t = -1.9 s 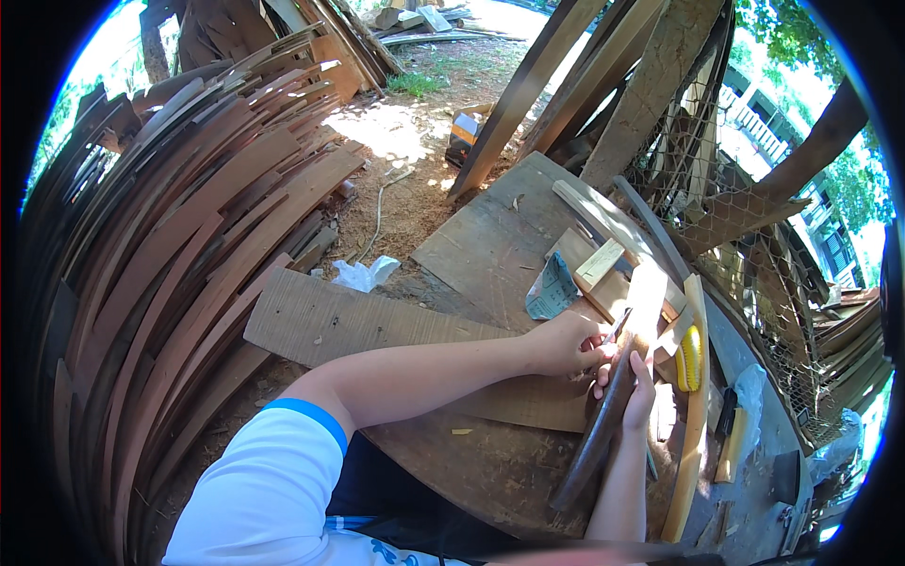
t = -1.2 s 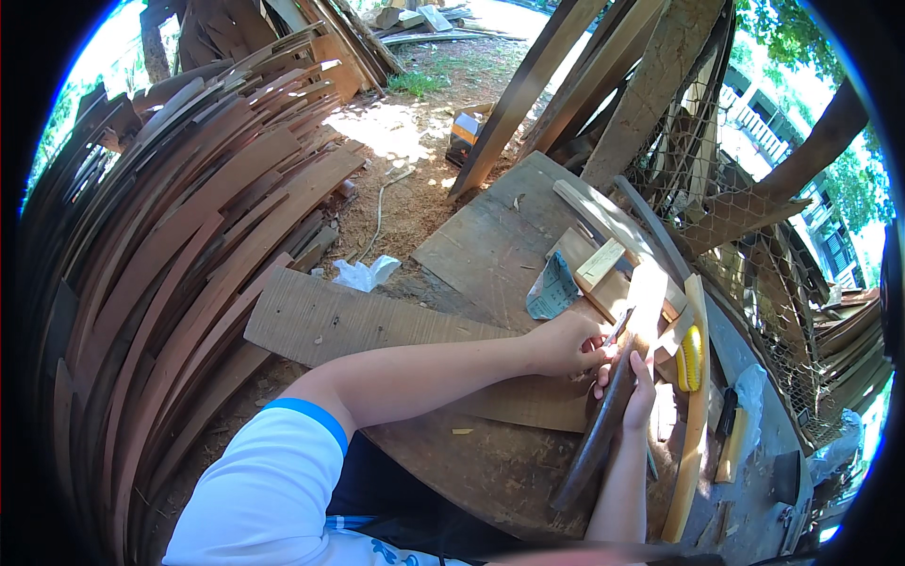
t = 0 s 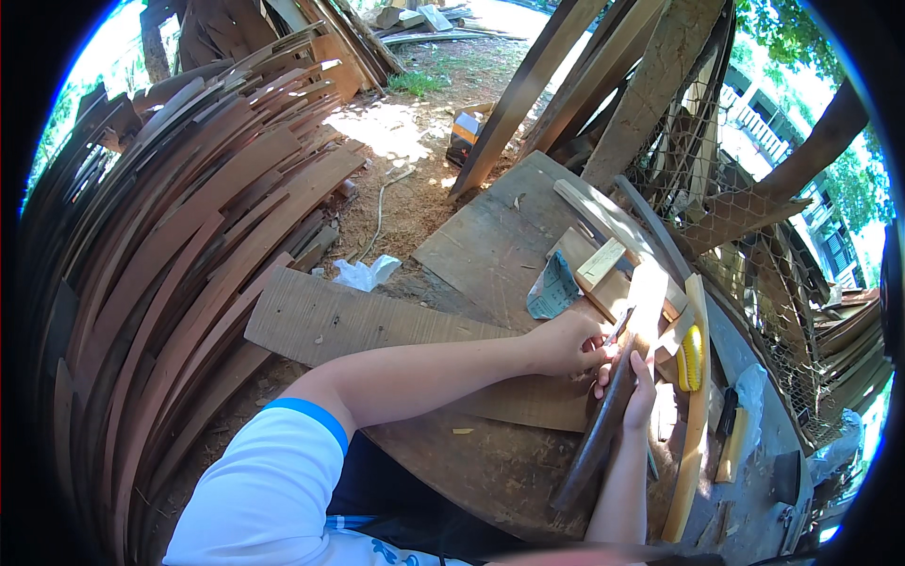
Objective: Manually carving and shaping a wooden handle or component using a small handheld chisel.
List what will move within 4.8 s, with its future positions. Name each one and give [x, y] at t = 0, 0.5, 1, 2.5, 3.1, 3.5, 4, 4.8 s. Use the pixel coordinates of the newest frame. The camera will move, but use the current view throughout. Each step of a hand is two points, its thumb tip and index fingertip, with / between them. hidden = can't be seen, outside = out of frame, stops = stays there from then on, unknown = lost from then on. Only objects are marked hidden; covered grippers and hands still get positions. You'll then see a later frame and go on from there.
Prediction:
long dark rounded wooden piece: [619, 388] [620, 390] [630, 402] [654, 390] [692, 406] [736, 424] [630, 423] [630, 422]
small dark metal chisel: [618, 328] [614, 332] [607, 344] [615, 345] [630, 344] [634, 344] [620, 345] [635, 354]
left hand: [604, 357]/[593, 350] [607, 356]/[602, 351] [613, 347]/[614, 342] [615, 357]/[620, 352] [615, 363]/[627, 353] [614, 362]/[623, 347] [617, 357]/[621, 354] [613, 366]/[623, 362]
right hand: [638, 350]/[616, 358] [641, 354]/[617, 355] [659, 350]/[639, 347] [674, 350]/[653, 348] unknown

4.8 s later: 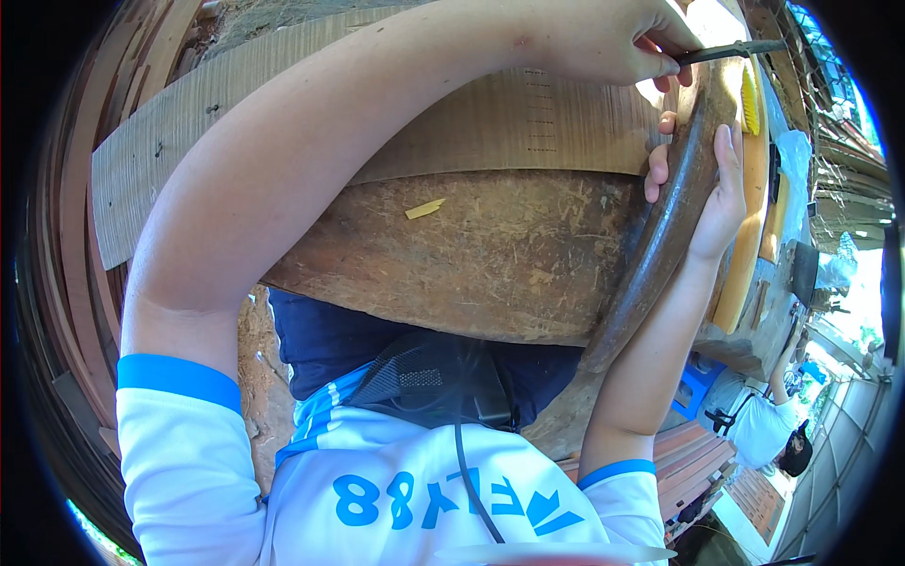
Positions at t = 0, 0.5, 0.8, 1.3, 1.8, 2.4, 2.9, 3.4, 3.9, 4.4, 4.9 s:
long dark rounded wooden piece: [693, 163] [697, 160] [824, 219] [830, 217] [844, 238] [752, 180] [810, 188] [855, 229] [820, 204] [688, 124] [648, 117]
small dark metal chisel: [703, 55] [711, 57] [712, 53] [697, 52] [675, 20] [661, 28] [669, 21] [683, 28] [667, 24] outside outside
left hand: [668, 67]/[679, 65] [667, 68]/[679, 67] [670, 63]/[681, 64] [664, 64]/[680, 67] [665, 37]/[661, 43] [671, 41]/[661, 53] [667, 38]/[654, 41] [669, 42]/[656, 39] [658, 39]/[632, 33] outside outside
right hand: [728, 132]/[693, 100] [723, 125]/[691, 92] [842, 188]/[800, 154] [866, 211]/[834, 182] [859, 208]/[818, 165] [786, 147]/[753, 111] [842, 147]/[815, 93] unknown

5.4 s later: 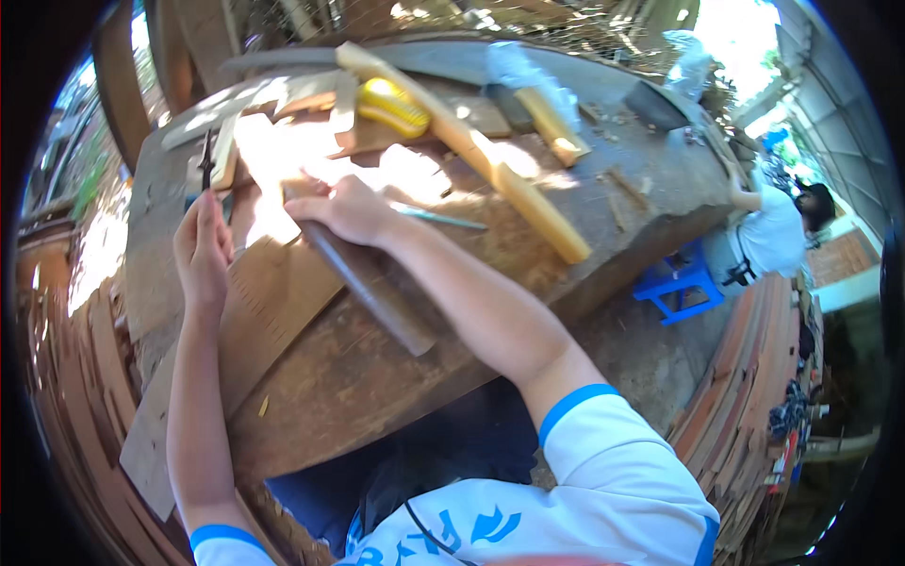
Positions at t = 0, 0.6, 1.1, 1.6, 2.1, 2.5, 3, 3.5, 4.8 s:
long dark rounded wooden piece: [320, 233] [341, 230] [335, 228] [331, 229] [330, 230] [338, 227] [336, 227] [347, 217] [364, 195]
small dark metal chisel: [206, 170] [239, 171] [248, 174] [251, 175] [254, 176] [259, 170] [263, 175] [281, 174] [262, 154]
left hand: [208, 190]/[221, 223] [232, 191]/[244, 229] [244, 193]/[253, 227] [244, 194]/[250, 230] [246, 195]/[252, 232] [246, 191]/[253, 229] [252, 194]/[257, 227] [272, 193]/[273, 219] [259, 175]/[269, 176]
right hand: [290, 206]/[297, 181] [309, 211]/[315, 169] [308, 212]/[310, 165] [301, 213]/[309, 164] [302, 213]/[310, 164] [307, 213]/[310, 167] [310, 211]/[311, 165] [326, 203]/[325, 162] [345, 185]/[342, 149]

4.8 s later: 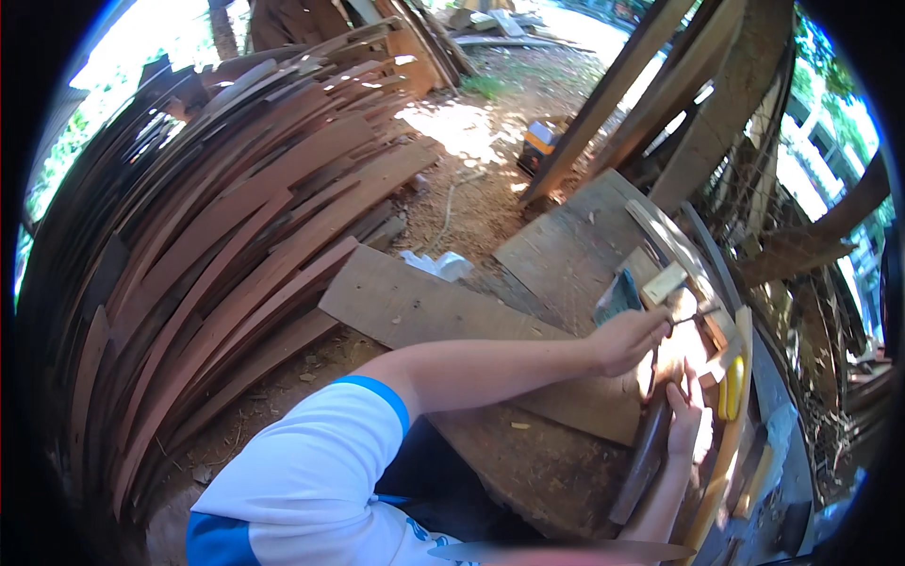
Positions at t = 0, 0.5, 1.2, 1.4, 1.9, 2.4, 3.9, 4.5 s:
long dark rounded wooden piece: [665, 399] [641, 392] [635, 389] [634, 390] [637, 391] [651, 405] [663, 423] [661, 426]
small dark metal chisel: [676, 320] [642, 317] [632, 333] [617, 341] [622, 341] [645, 364] [657, 385] [642, 392]
left hand: [665, 329]/[660, 330] [645, 315]/[651, 314] [644, 310]/[648, 314] [641, 312]/[640, 321] [642, 314]/[638, 318] [644, 369]/[640, 360] [663, 390]/[663, 390] [663, 392]/[665, 392]
right hand: [670, 385]/[683, 360] [648, 370]/[643, 362] [646, 366]/[658, 345] [645, 368]/[661, 344] [646, 370]/[661, 345] [659, 373]/[658, 361] [679, 376]/[662, 364] [680, 375]/[654, 367]

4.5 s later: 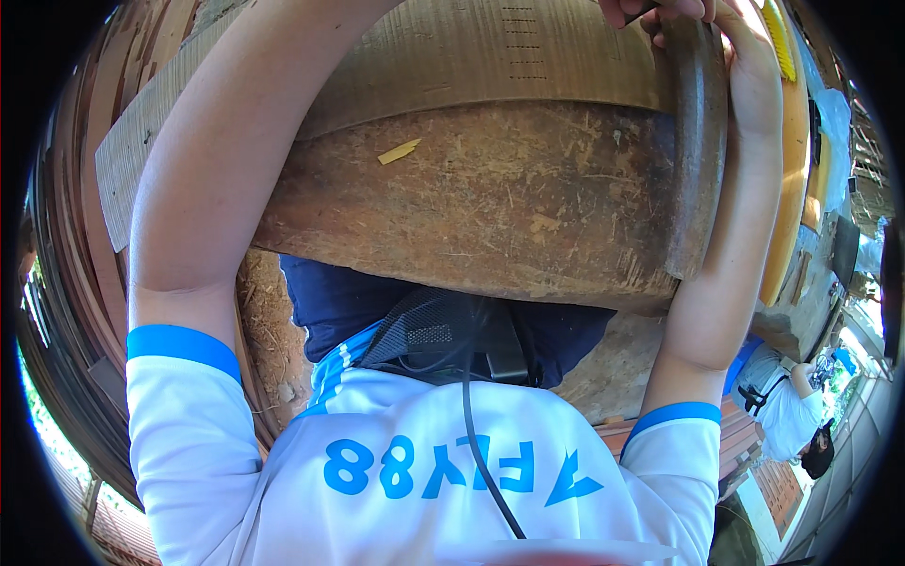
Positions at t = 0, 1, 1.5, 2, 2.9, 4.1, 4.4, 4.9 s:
long dark rounded wooden piece: [700, 82] [693, 93] hidden hidden [720, 95] [678, 81] [673, 95] [732, 112]
small dark metal chisel: [641, 10] outside outside outside outside outside outside [655, 22]
left hand: [691, 9]/[693, 12] [690, 13]/[688, 14] [689, 7]/[675, 10] [703, 20]/[688, 23] [694, 17]/[679, 14] outside outside outside

